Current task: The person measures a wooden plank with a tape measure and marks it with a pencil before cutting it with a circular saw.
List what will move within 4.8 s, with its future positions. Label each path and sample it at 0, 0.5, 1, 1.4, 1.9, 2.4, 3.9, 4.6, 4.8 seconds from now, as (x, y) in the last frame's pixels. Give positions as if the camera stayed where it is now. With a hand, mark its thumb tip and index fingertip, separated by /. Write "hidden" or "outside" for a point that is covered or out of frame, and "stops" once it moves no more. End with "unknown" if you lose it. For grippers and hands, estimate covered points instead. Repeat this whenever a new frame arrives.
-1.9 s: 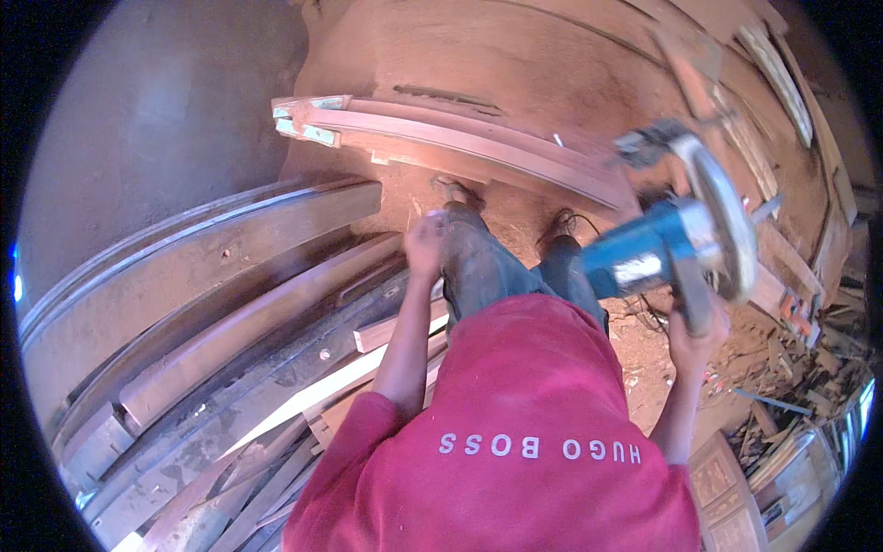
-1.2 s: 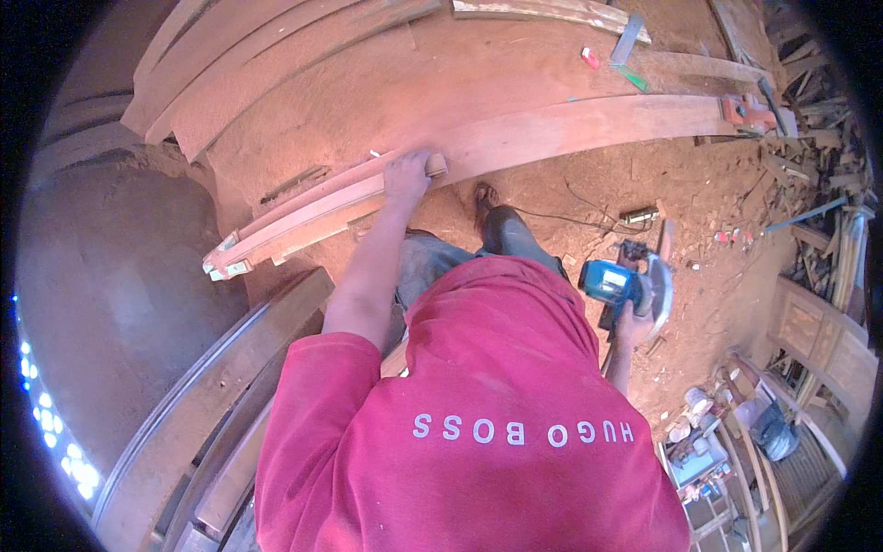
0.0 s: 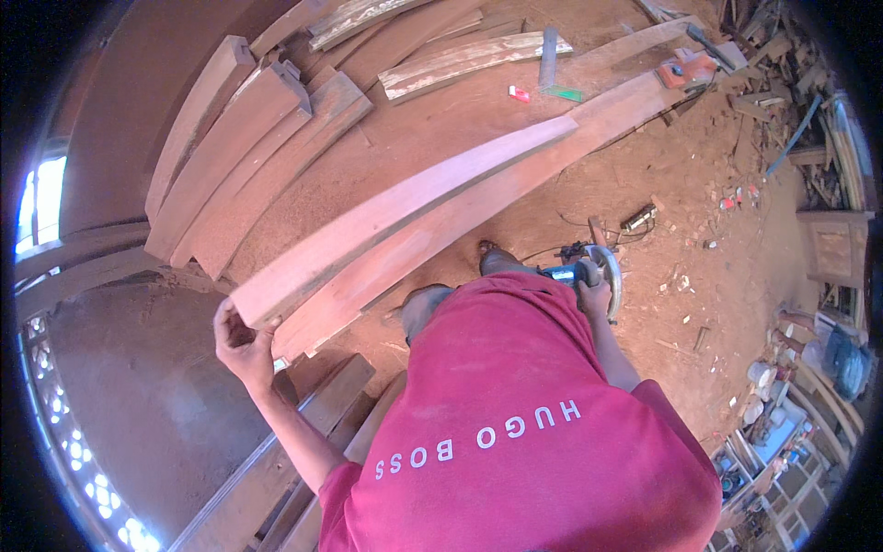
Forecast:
blue circular saw: (582, 272) (596, 270) (606, 278) (616, 274) (609, 261) (479, 224) (452, 253) (444, 260) (435, 265)
reddish wooden beam: (403, 210) (454, 203) (456, 211) (388, 266) (361, 294) stops
left hand: (272, 316)/(234, 295) (361, 298)/(336, 271) (442, 208)/(443, 196) (358, 287)/(354, 269) (335, 315)/(312, 305) (407, 267)/(407, 270) (408, 266)/(402, 269) (404, 275)/(401, 273) (399, 278)/(397, 276)
right hand: (579, 283)/(590, 279) (587, 281)/(600, 275) (597, 286)/(602, 265) (609, 279)/(611, 257) (622, 283)/(631, 253) (513, 251)/(505, 224) (489, 262)/(476, 251) (481, 272)/(463, 260) (472, 276)/(457, 266)

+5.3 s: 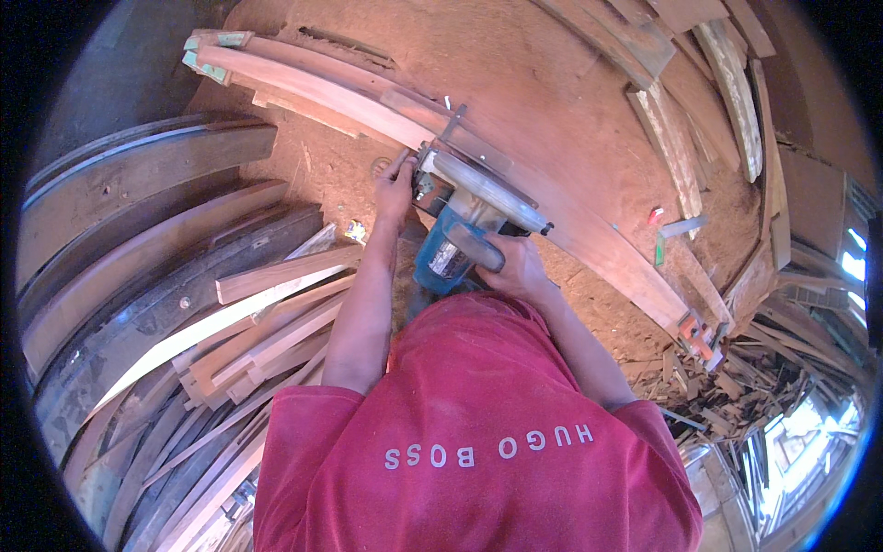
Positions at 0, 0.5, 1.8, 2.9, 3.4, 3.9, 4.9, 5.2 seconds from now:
blue circular saw: (466, 215) (442, 204) (361, 156) (277, 119) (249, 107) (225, 96) (182, 78) (175, 72)
left hand: (412, 160)/(409, 152) (392, 152)/(390, 146) (339, 128)/(338, 123) (281, 101)/(284, 96) (260, 93)/(264, 90) (240, 84)/(244, 81) (204, 77)/(210, 72) (193, 77)/(201, 73)
right hand: (479, 267)/(478, 242) (456, 259)/(456, 233) (394, 229)/(393, 204) (310, 189)/(312, 156) (284, 172)/(286, 145) (256, 156)/(259, 134) (201, 134)/(205, 114) (185, 130)/(192, 111)

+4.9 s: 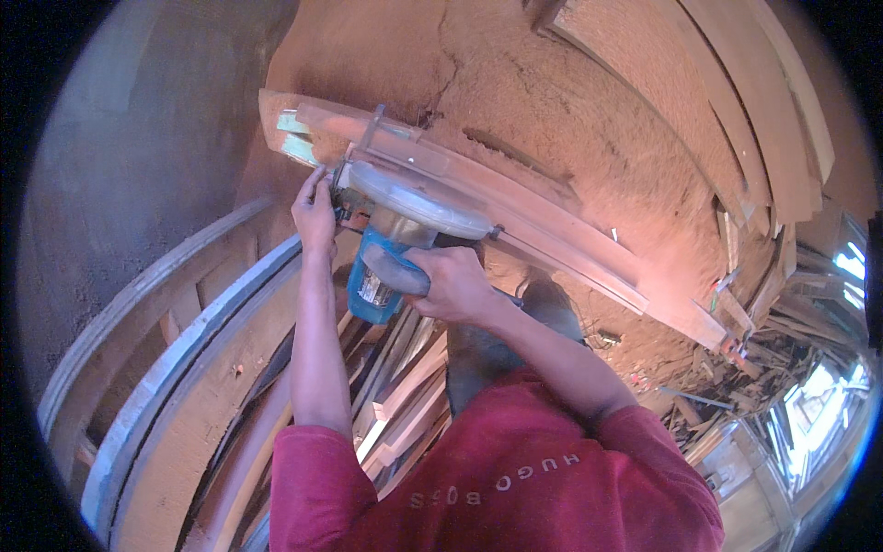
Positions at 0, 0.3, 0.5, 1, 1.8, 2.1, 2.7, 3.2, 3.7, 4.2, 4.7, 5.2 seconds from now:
blue circular saw: (397, 232) (376, 216) (361, 209) (372, 218) (730, 399) (715, 420) (709, 430) (758, 370) (744, 306) (724, 309) stops
reddish wooden beam: (490, 207) (490, 207) (490, 207) (490, 207) (490, 207) (490, 207) (490, 207) (490, 207) (490, 207) (498, 198) (543, 173) (668, 265)
left hand: (326, 178)/(326, 167) (297, 172)/(300, 162) (283, 165)/(286, 155) (242, 173)/(229, 162) (479, 338)/(466, 327) (551, 342)/(538, 326) (553, 324)/(542, 312) (531, 323)/(520, 312) (528, 383)/(523, 380) (554, 392)/(544, 386) (562, 330)/(553, 319) (597, 270)/(644, 239)
right hand: (413, 295)/(405, 264) (382, 288)/(376, 256) (357, 278)/(356, 249) (381, 293)/(368, 258) (708, 404)/(716, 393) (696, 426)/(703, 420) (693, 431)/(694, 428) (725, 348)/(740, 333) (699, 277)/(699, 266) (624, 286)/(622, 266) (673, 274)/(678, 252) (753, 361)/(746, 368)

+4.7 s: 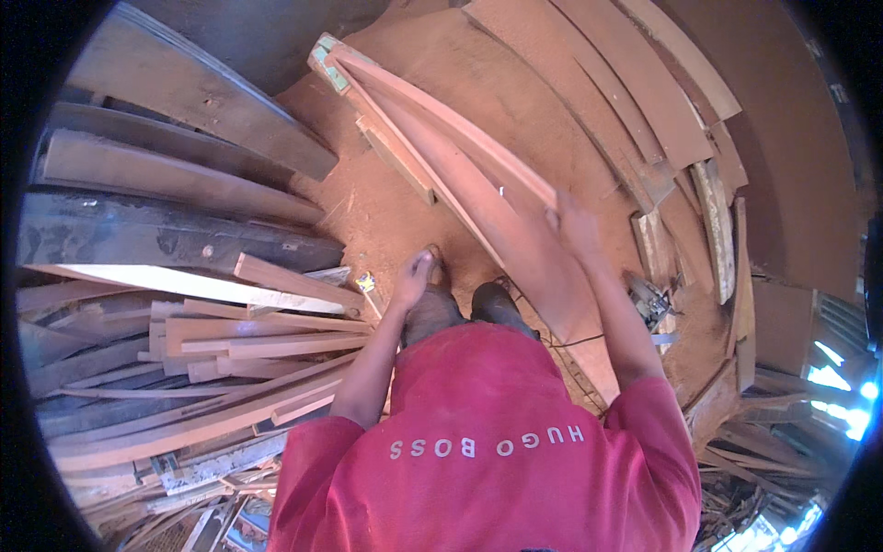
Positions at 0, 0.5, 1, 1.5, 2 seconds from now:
reddish wooden beam: (455, 121) (535, 195) (391, 146) (261, 344) (201, 424)
left hand: (426, 257)/(426, 258) (449, 140)/(498, 132) (372, 253)/(384, 207) (357, 479)/(323, 443) outside/(293, 533)
right hand: (547, 212)/(557, 198) (650, 299)/(645, 324) (567, 296)/(561, 273) (332, 481)/(298, 445) outside/(272, 532)

